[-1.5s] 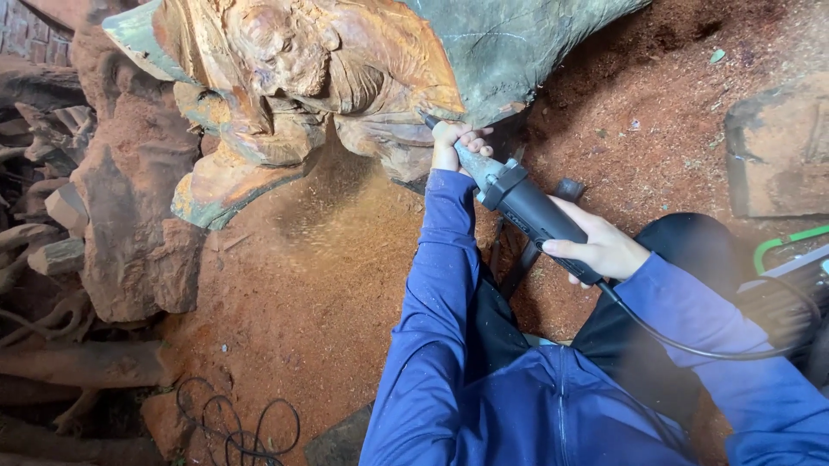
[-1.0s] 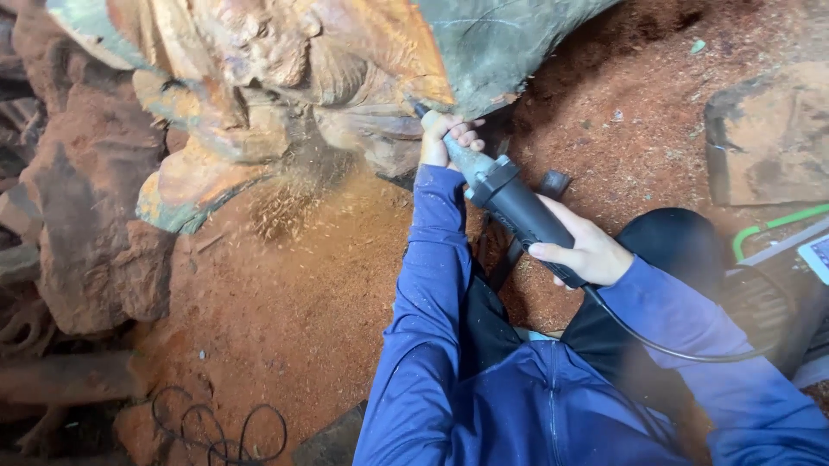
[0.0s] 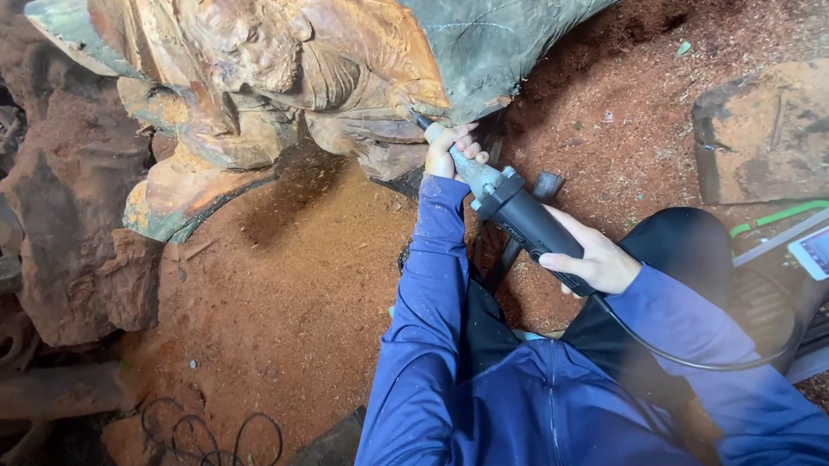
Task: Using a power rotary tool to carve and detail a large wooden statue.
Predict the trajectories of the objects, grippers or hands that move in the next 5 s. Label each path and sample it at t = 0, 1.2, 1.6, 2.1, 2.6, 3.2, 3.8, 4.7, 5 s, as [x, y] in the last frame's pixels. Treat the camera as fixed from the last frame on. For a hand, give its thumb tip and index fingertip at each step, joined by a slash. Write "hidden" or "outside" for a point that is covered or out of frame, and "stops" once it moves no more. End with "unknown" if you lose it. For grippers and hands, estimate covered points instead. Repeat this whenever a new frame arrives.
left hand: [462, 131]/[476, 121] [459, 131]/[481, 124] [469, 118]/[487, 113] [465, 114]/[480, 111] [467, 116]/[487, 111] [472, 121]/[480, 115] [471, 123]/[476, 117] [479, 123]/[473, 127] [478, 124]/[477, 126]
right hand: [541, 261]/[535, 208] [534, 261]/[528, 206] [534, 258]/[529, 203] [528, 255]/[524, 198] [531, 252]/[526, 196] [540, 250]/[533, 199] [544, 252]/[536, 203] [539, 258]/[533, 216] [524, 270]/[526, 233]

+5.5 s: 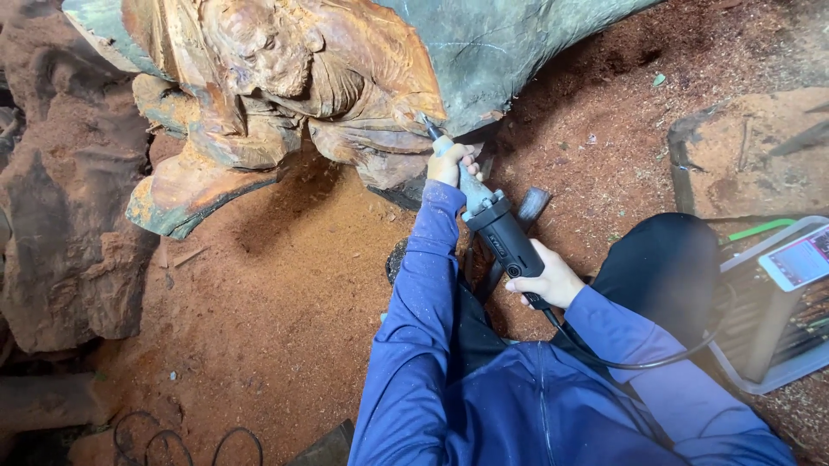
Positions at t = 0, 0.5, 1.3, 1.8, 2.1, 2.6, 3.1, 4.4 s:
black and grey corded rotary tool: [494, 224] [493, 221] [493, 223] [477, 215] [478, 210] [480, 211] [478, 214] [498, 218]
left hand: [468, 149]/[469, 148] [466, 149]/[465, 151] [467, 153]/[456, 152] [445, 148]/[438, 141] [446, 142]/[442, 136] [445, 144]/[440, 147] [450, 144]/[442, 148] [471, 148]/[463, 150]
right hand: [508, 287]/[511, 258] [511, 286]/[513, 251] [509, 287]/[511, 249] [499, 286]/[510, 249] [501, 280]/[510, 241] [507, 279]/[515, 247] [502, 280]/[508, 248] [517, 284]/[518, 249]

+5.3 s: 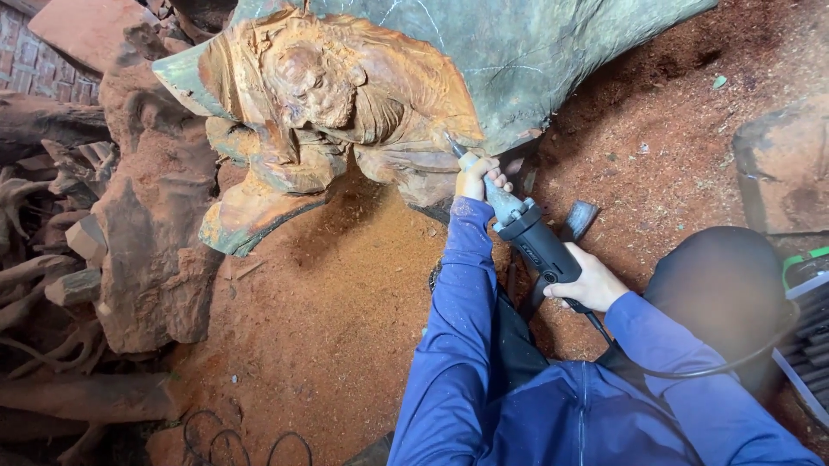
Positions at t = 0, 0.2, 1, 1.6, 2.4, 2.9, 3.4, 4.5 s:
black and grey corded rotary tool: [526, 230] [525, 232] [535, 224] [517, 210] [518, 211] [524, 208] [525, 210] [544, 175]
left hand: [497, 161]/[492, 163] [495, 163]/[493, 165] [502, 154]/[503, 154] [484, 133]/[478, 139] [492, 131]/[486, 136] [492, 130]/[491, 130] [498, 131]/[500, 134] [482, 102]/[484, 105]
right hand: [546, 295]/[547, 259] [547, 292]/[547, 257] [556, 287]/[555, 249] [544, 281]/[543, 205] [535, 284]/[539, 207] [555, 286]/[554, 206] [546, 285]/[544, 206] [595, 236]/[583, 174]

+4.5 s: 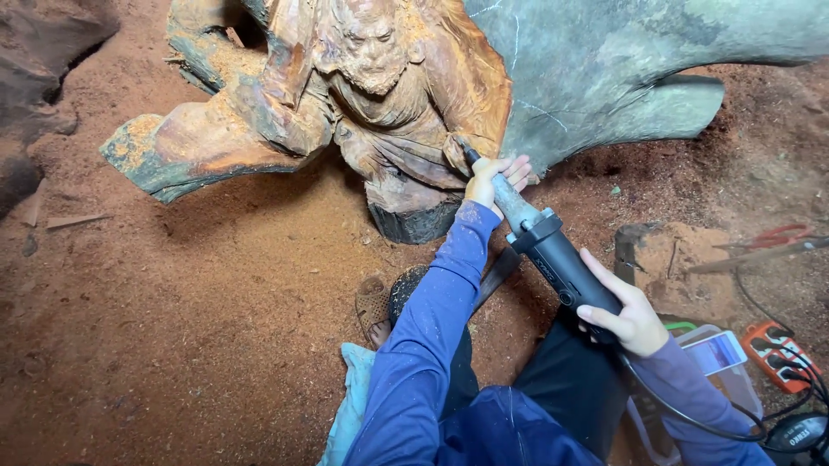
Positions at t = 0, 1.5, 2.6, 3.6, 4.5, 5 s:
black and grey corded rotary tool: [545, 245] [554, 229] [577, 214] [580, 215] [577, 219] [574, 222]
left hand: [509, 158]/[505, 160] [506, 155]/[510, 148] [515, 146]/[514, 139] [513, 150]/[509, 147] [513, 152]/[516, 142] [514, 148]/[519, 139]
right hand: [582, 313]/[583, 258] [602, 307]/[593, 234] [647, 297]/[621, 219] [656, 294]/[626, 220] [648, 298]/[625, 227] [637, 304]/[620, 232]

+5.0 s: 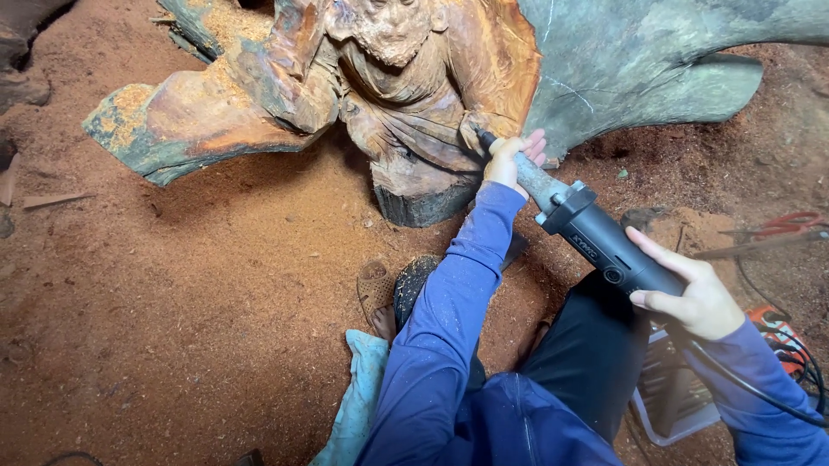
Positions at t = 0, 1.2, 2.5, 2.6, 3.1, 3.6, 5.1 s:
black and grey corded rotary tool: [582, 223] [567, 240] [565, 232] [567, 229] [584, 217] [587, 209] [572, 249]
left hand: [523, 143]/[525, 133] [530, 153]/[535, 146] [521, 148]/[528, 141] [527, 144]/[533, 138] [535, 135]/[546, 129] [532, 129]/[541, 131] [528, 165]/[534, 160]
right hand: [643, 307]/[630, 235] [604, 328]/[608, 262] [608, 322]/[612, 253] [611, 321]/[614, 250] [637, 311]/[629, 233] [652, 308]/[636, 225] [615, 336]/[617, 271]

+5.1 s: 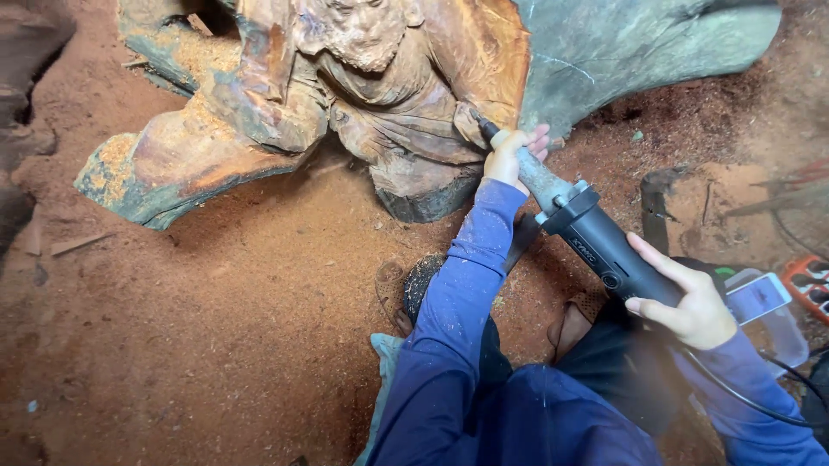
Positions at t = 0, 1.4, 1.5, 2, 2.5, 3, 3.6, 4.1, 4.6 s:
black and grey corded rotary tool: [582, 223] [569, 236] [570, 234] [565, 235] [601, 200] [597, 188] [601, 188] [599, 175] [571, 233]
left hand: [525, 138]/[532, 131] [524, 145]/[523, 140] [525, 146]/[523, 141] [517, 154]/[522, 150] [527, 128]/[536, 119] [523, 123]/[529, 120] [527, 118]/[532, 107] [520, 112]/[528, 103] [535, 144]/[542, 138]
right hand: [637, 313]/[633, 242] [613, 323]/[615, 256] [616, 322]/[617, 255] [614, 324]/[613, 256] [678, 274]/[664, 211] [679, 261]/[660, 199] [681, 257]/[662, 195] [685, 237]/[662, 177] [614, 314]/[618, 255]

